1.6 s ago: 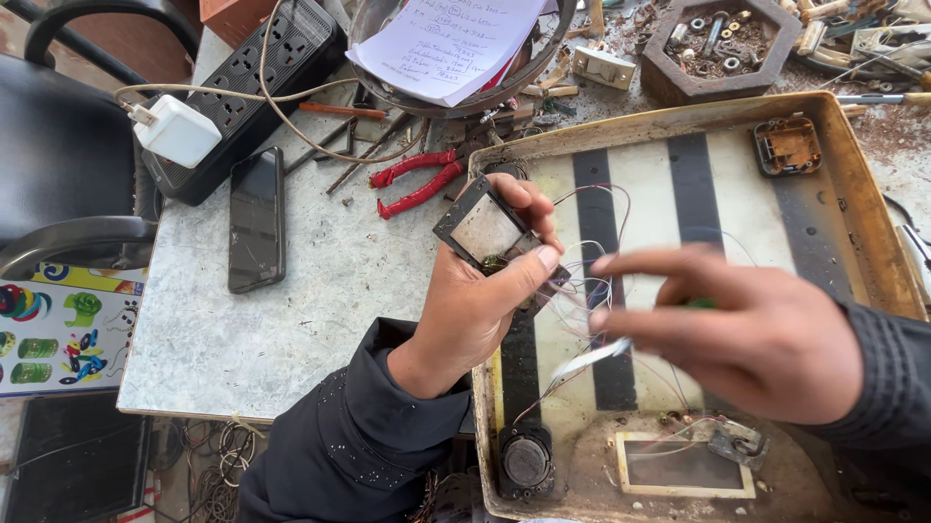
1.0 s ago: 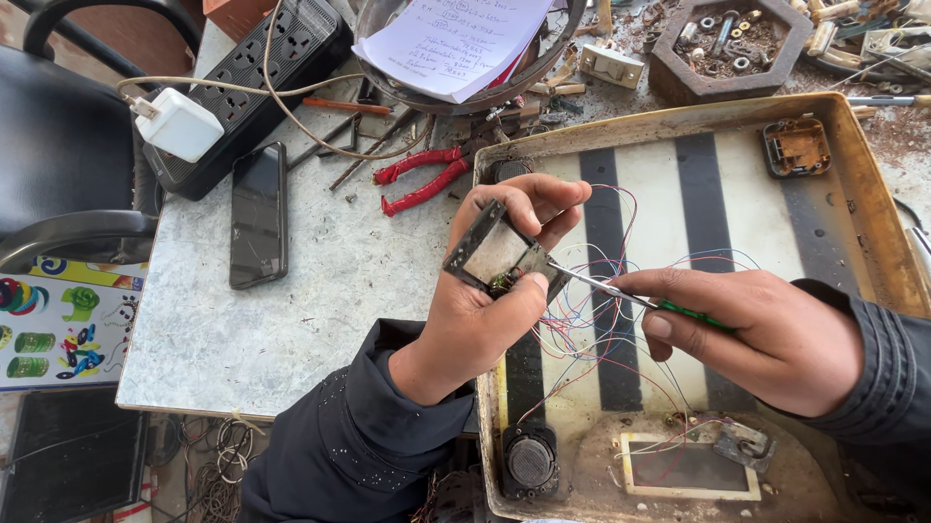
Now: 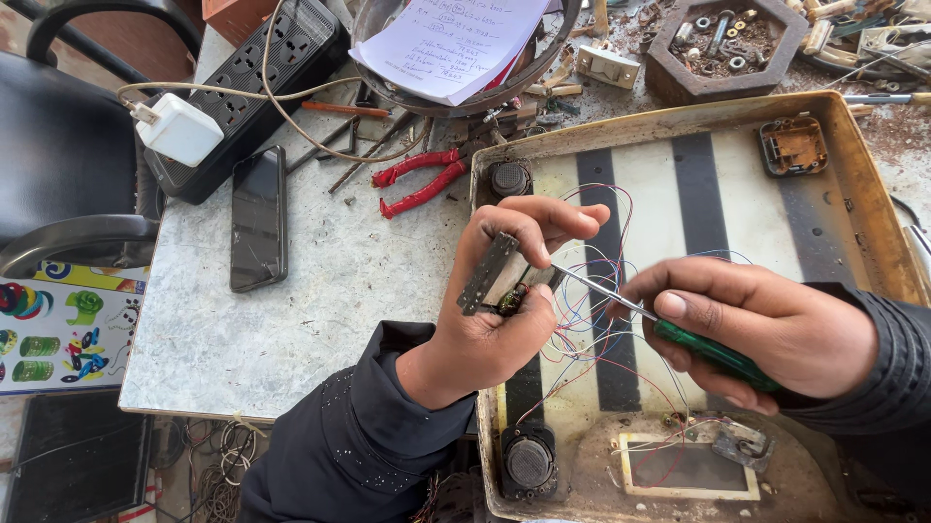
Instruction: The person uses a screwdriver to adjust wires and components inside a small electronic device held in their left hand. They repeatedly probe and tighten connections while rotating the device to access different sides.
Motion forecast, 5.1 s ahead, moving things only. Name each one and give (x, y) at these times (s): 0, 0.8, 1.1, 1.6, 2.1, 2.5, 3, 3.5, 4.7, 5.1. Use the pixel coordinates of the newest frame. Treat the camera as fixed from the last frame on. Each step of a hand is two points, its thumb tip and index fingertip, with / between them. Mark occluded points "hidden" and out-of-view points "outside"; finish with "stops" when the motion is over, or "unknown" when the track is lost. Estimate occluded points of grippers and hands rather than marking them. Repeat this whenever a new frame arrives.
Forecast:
small black display module with wires: (502, 278) (521, 285) (524, 284) (525, 266) (509, 264) (498, 250) (509, 256) (511, 253) (495, 234) (502, 243)
green-handled screwdriver: (662, 325) (655, 312) (626, 294) (612, 270) (654, 274) (665, 266) (649, 268) (635, 271) (625, 293) (642, 272)
left hand: (538, 287)/(534, 265) (544, 309)/(569, 263) (546, 315)/(580, 268) (558, 284)/(572, 232) (567, 269)/(556, 244) (546, 244)/(533, 226) (558, 250)/(549, 227) (553, 244)/(551, 221) (524, 215)/(528, 185) (548, 241)/(542, 217)
right hand: (670, 294)/(622, 305) (680, 310)/(624, 291) (685, 324)/(620, 282) (678, 303)/(634, 264) (681, 299)/(669, 266) (693, 293)/(684, 263) (685, 310)/(668, 264) (672, 318)/(651, 269) (668, 331)/(641, 288) (676, 310)/(651, 265)

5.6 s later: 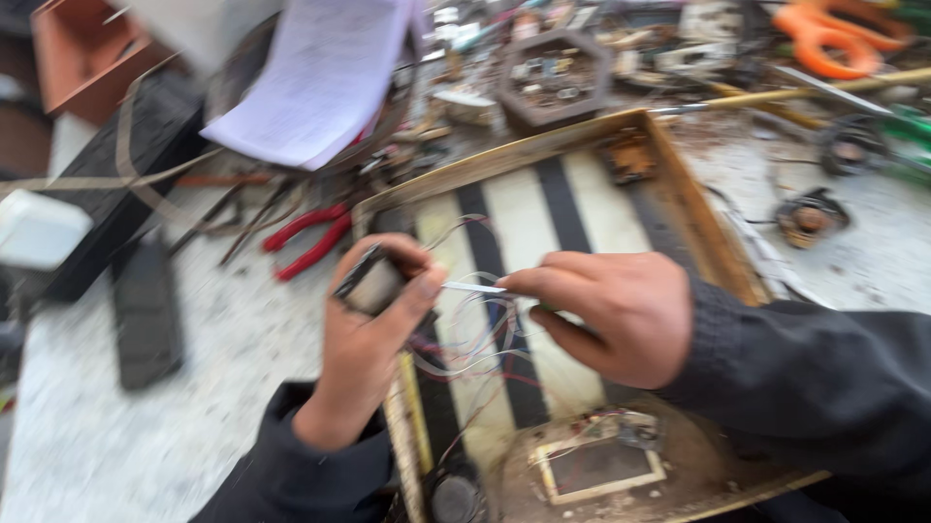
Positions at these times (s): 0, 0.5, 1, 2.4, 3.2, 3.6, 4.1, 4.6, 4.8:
small black display module with wires: (378, 289) (383, 294) (388, 298) (390, 325) (417, 308) (428, 315) (455, 328) (446, 276) (461, 280)
green-handled screwdriver: (502, 292) (539, 309) (549, 316) (525, 315) (557, 327) (546, 309) (590, 256) (598, 260) (564, 282)
left hand: (433, 278)/(423, 261) (343, 264)/(416, 261) (338, 268)/(427, 263) (326, 264)/(434, 268) (371, 274)/(443, 264) (383, 278)/(461, 271) (427, 276)/(501, 286) (453, 273)/(479, 252) (437, 258)/(484, 272)
right hand: (539, 319)/(508, 286) (548, 327)/(519, 300) (556, 332)/(528, 305) (552, 329)/(498, 290) (555, 360)/(527, 322) (548, 348)/(527, 325) (571, 279)/(563, 269) (557, 274)/(547, 249) (534, 317)/(521, 274)

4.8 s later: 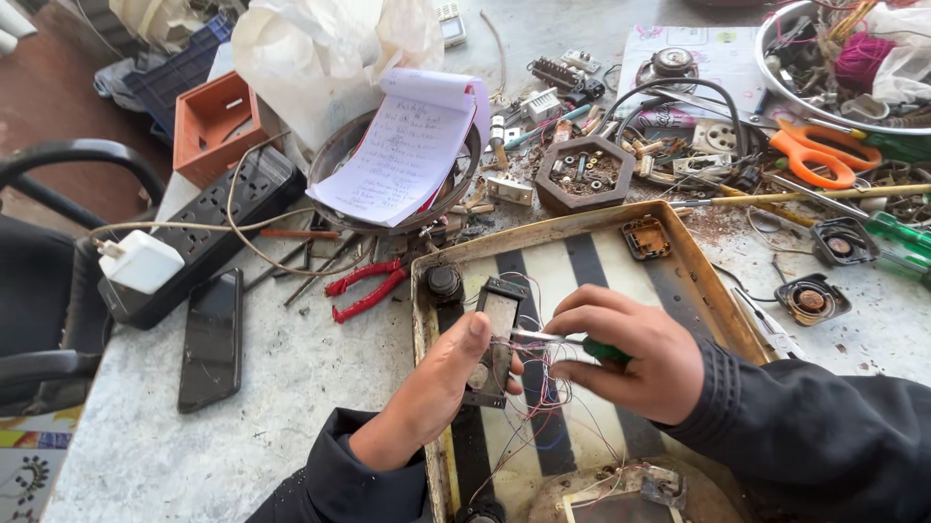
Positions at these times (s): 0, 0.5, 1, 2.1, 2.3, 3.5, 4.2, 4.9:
small black display module with wires: (495, 340) (483, 337) (493, 322) (511, 339) (510, 339) (514, 327) (454, 366) (483, 347)
green-handled screwdriver: (586, 346) (563, 333) (567, 313) (593, 296) (594, 297) (576, 317) (581, 346) (579, 349)
left hand: (477, 318)/(514, 336) (487, 339)/(484, 293) (495, 351)/(496, 296) (507, 353)/(503, 314) (502, 352)/(496, 304) (480, 331)/(487, 279) (426, 326)/(456, 310) (453, 319)/(465, 294)
right hand: (559, 376)/(549, 336) (556, 368)/(549, 325) (577, 329)/(556, 297) (597, 313)/(582, 295) (598, 312)/(586, 296) (588, 338)/(575, 308) (594, 368)/(568, 327) (587, 375)/(558, 329)

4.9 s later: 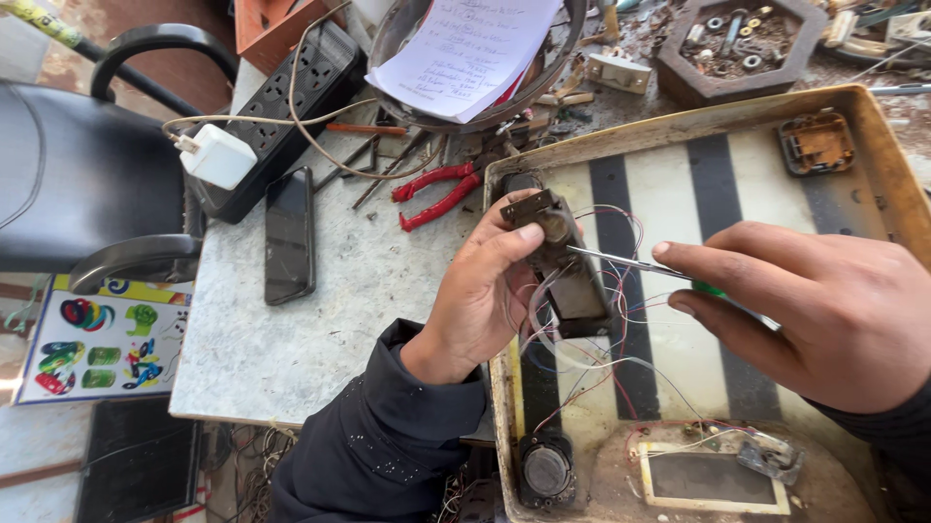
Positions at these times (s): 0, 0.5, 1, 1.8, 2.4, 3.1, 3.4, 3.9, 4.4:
small black display module with wires: (563, 264) (584, 260) (519, 259) (537, 270) (553, 290) (551, 290) (550, 286) (531, 282) (539, 284)
green-handled screwdriver: (687, 278) (690, 262) (677, 261) (637, 278) (673, 303) (658, 307) (643, 293) (651, 263) (645, 268)
left hand: (530, 230)/(546, 201) (548, 251)/(568, 191) (521, 235)/(535, 181) (515, 248)/(583, 211) (531, 269)/(611, 247) (531, 260)/(606, 245) (524, 239)/(608, 240) (478, 204)/(588, 216) (490, 215)/(595, 225)
right hand: (692, 309)/(662, 250) (680, 289)/(655, 235) (682, 294)/(649, 233) (695, 320)/(625, 262) (694, 321)/(634, 289) (674, 307)/(636, 295) (675, 319)/(617, 280) (692, 299)/(641, 250) (686, 304)/(636, 253)

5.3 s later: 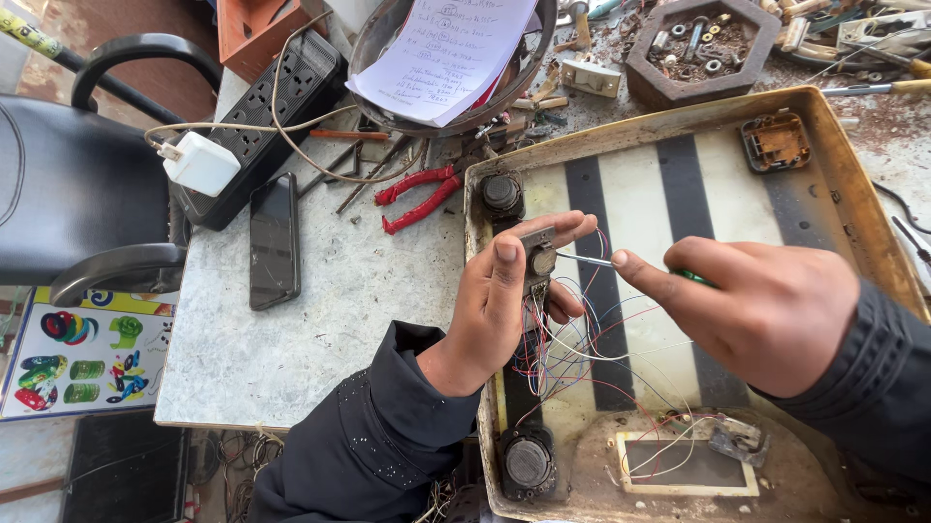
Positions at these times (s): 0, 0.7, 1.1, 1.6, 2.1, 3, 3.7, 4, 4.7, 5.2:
small black display module with wires: (535, 286) (520, 293) (510, 307) (517, 301) (524, 296) (540, 287) (504, 277) (500, 277) (511, 275) (514, 275)
green-handled screwdriver: (669, 273) (667, 286) (655, 296) (663, 288) (651, 291) (628, 272) (633, 276) (635, 275) (655, 282) (653, 283)
left hand: (502, 243)/(570, 218) (458, 234)/(577, 218) (446, 210)/(593, 238) (453, 235)/(585, 223) (469, 277)/(576, 222) (523, 298)/(574, 221) (554, 270)/(549, 214) (547, 270)/(544, 217) (563, 273)/(558, 213) (566, 275)/(563, 214)
right hand: (678, 298)/(617, 256) (658, 304)/(617, 269) (669, 318)/(626, 276) (666, 306)/(631, 265) (659, 310)/(620, 273) (675, 308)/(616, 252) (662, 307)/(624, 259) (668, 304)/(629, 258) (675, 304)/(627, 254) (675, 307)/(618, 255)

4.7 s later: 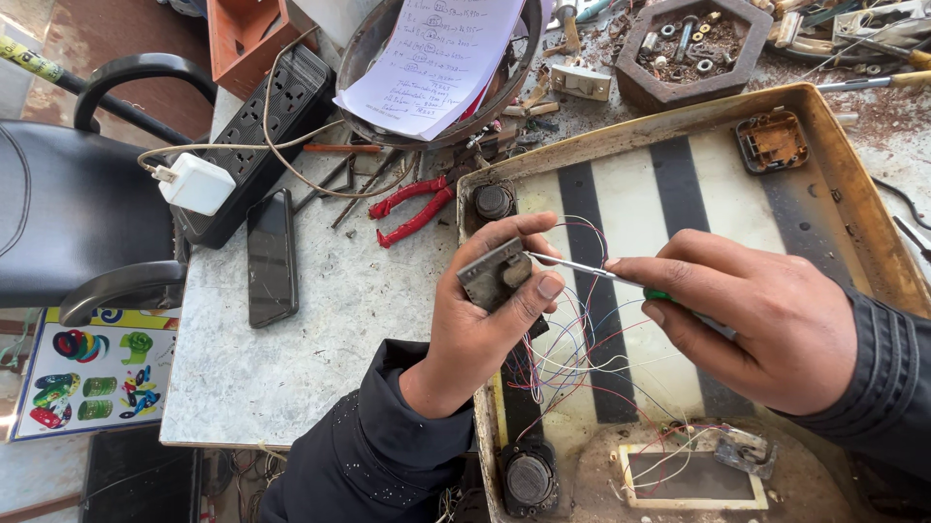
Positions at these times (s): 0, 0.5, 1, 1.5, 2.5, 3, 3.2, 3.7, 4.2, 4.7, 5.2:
small black display module with wires: (502, 286) (505, 287) (504, 284) (489, 284) (468, 285) (545, 297) (551, 303) (527, 296) (521, 303) (426, 272) (420, 279)
green-handled screwdriver: (647, 289) (646, 290) (645, 288) (628, 292) (626, 299) (732, 306) (728, 323) (731, 298) (736, 280) (673, 231) (664, 220)
left hand: (554, 283)/(547, 223) (557, 285)/(552, 224) (556, 281)/(550, 225) (537, 274)/(524, 233) (508, 275)/(492, 245) (594, 316)/(590, 253) (607, 325)/(610, 269) (581, 310)/(576, 265) (570, 312)/(564, 265) (469, 252)/(442, 215) (462, 258)/(437, 223)
right hand: (668, 311)/(619, 262) (669, 314)/(611, 262) (662, 314)/(622, 268) (638, 326)/(614, 282) (637, 323)/(633, 282) (646, 328)/(638, 308) (644, 348)/(640, 332) (655, 329)/(648, 302) (665, 312)/(649, 293) (693, 253)/(670, 217) (688, 254)/(665, 207)

